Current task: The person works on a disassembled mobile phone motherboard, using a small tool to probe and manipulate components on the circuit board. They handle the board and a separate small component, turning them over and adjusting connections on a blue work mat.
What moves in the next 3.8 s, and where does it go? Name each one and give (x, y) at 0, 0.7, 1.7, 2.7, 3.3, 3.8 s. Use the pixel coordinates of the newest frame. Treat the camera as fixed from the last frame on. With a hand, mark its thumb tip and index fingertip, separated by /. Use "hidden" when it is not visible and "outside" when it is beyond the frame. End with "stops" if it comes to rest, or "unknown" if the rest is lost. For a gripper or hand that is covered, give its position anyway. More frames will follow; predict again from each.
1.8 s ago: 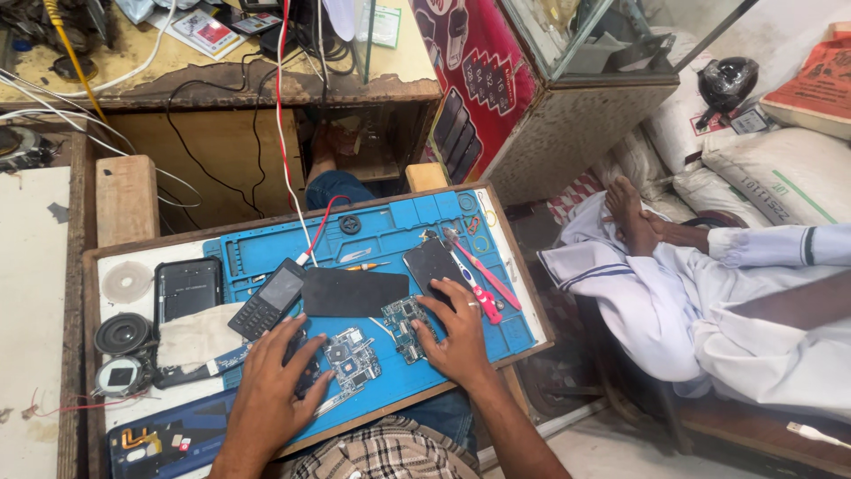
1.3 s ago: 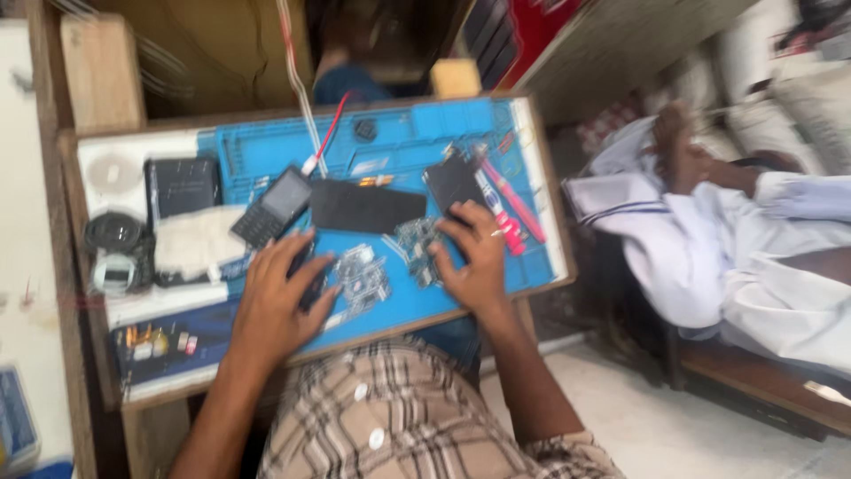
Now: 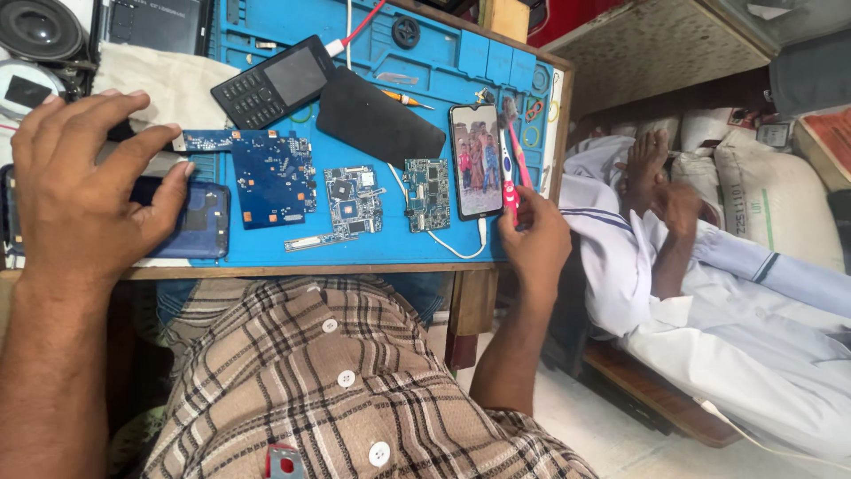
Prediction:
pink and white toothbrush: (508, 176) (833, 133) hidden hidden hidden hidden
left hand: (178, 166)/(164, 143) (188, 171)/(174, 141) (179, 179)/(173, 143) (27, 143)/outside outside (54, 174)/(32, 149)
right hand: (508, 213)/(521, 188) (767, 155)/(775, 151) (542, 219)/(554, 226) (472, 224)/(482, 226) (494, 231)/(500, 237) (508, 220)/(518, 226)

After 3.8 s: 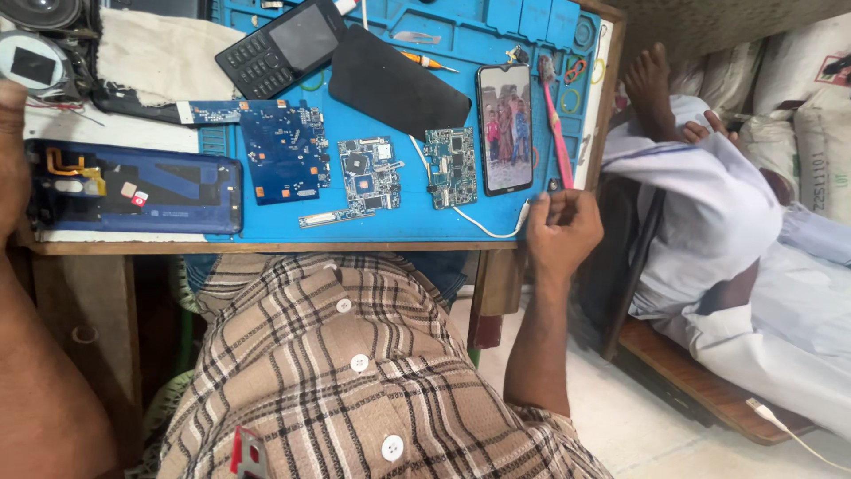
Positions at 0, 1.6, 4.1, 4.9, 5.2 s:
black smartphone without back cover: (505, 129) (516, 107) (542, 146) (563, 151) (579, 160)
left hand: (84, 135)/(61, 109) outside (73, 101)/(55, 84) (29, 110)/outside (32, 108)/(2, 74)
right hand: (544, 192)/(555, 198) (532, 190)/(497, 127) (564, 226)/(491, 143) (588, 232)/(506, 164) (604, 219)/(514, 172)

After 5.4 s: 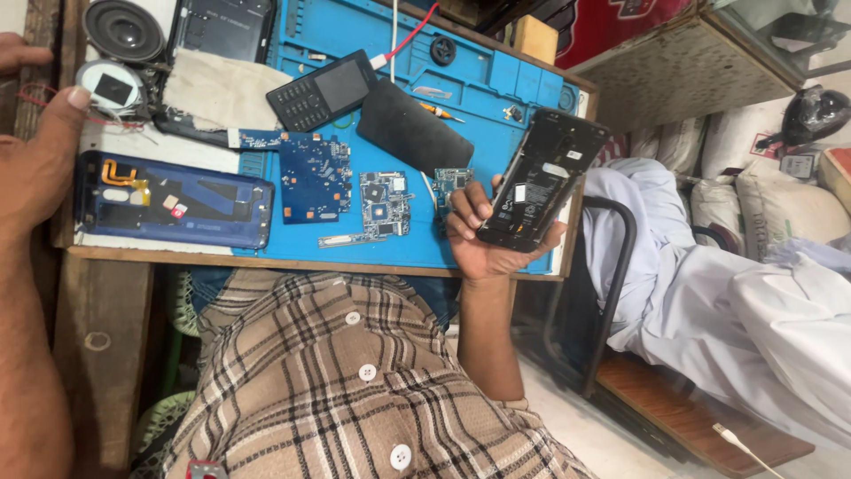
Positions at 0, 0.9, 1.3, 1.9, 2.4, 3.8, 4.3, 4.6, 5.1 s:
black smartphone without back cover: (543, 180) (301, 183) (155, 220) (160, 217) (165, 223) (162, 195) stops
left hand: (76, 107)/(46, 76) outside outside (11, 100)/outside (30, 106)/outside (371, 250)/(378, 178) (374, 246)/(369, 192) (372, 246)/(365, 203) (372, 247)/(365, 204)
right hand: (571, 228)/(498, 179) (336, 248)/(316, 171) (196, 268)/(173, 194) (193, 264)/(167, 190) (184, 273)/(166, 193) (445, 208)/(447, 187) (412, 206)/(413, 197) (414, 200)/(424, 201) (426, 191)/(433, 187)

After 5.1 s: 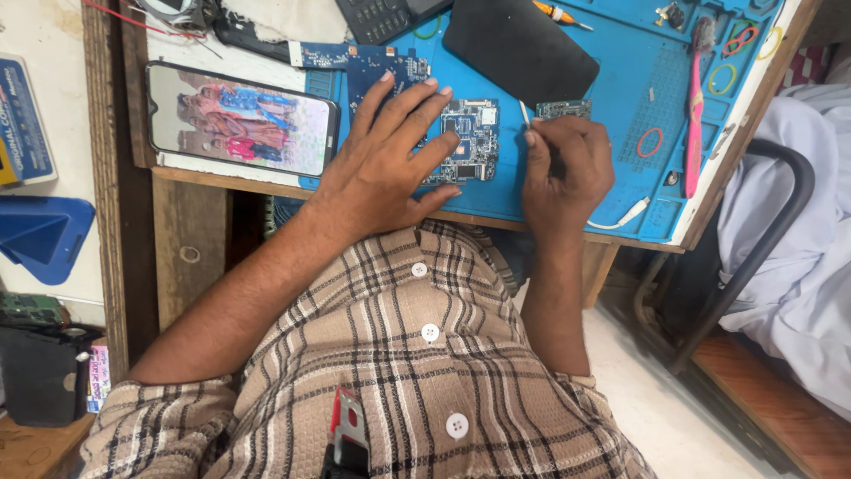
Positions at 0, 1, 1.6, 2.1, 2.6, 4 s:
left hand: (453, 195)/(450, 143) (447, 199)/(453, 151) (452, 200)/(460, 142) (458, 199)/(470, 148) stops
right hand: (528, 130)/(538, 126) (538, 131)/(538, 121) (523, 133)/(522, 125) (524, 135)/(524, 126) (525, 131)/(524, 124) (514, 144)/(511, 136)

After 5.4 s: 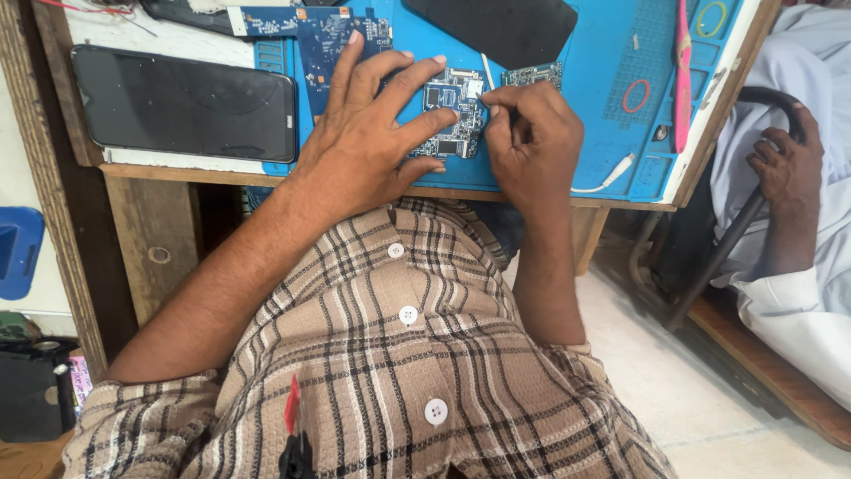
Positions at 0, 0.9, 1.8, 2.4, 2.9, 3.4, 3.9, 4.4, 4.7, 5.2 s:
blue and silver phone motherboard: (452, 114) (457, 97) (458, 87) (454, 68) (456, 69) (458, 69) (461, 70) (467, 71) (464, 61) (465, 62)
green circuit board: (533, 77) (533, 77) (533, 77) (577, 58) (603, 82) (610, 82) stops
left hand: (439, 174)/(453, 122) (448, 157)/(457, 95) (441, 123)/(470, 8) (430, 88)/outside (432, 84)/outside (435, 83)/outside (436, 85)/outside (441, 95)/outside (440, 81)/outside (441, 76)/outside
right hand: (498, 108)/(489, 95) (512, 83)/(513, 45) (519, 77)/(520, 65) (533, 107)/(535, 90) (525, 75)/(527, 64) (506, 70)/(516, 35) (530, 64)/(536, 38) (515, 74)/(512, 67) (509, 61)/(507, 54) (507, 55)/(501, 45)

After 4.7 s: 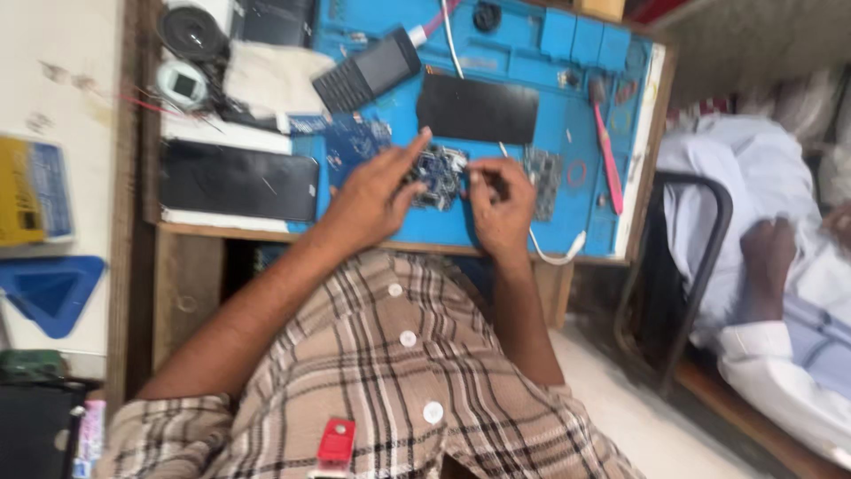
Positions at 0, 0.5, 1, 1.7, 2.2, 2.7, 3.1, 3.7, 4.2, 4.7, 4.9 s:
right hand: (475, 176)/(473, 171) (473, 171)/(468, 164) (467, 167)/(462, 160) stops

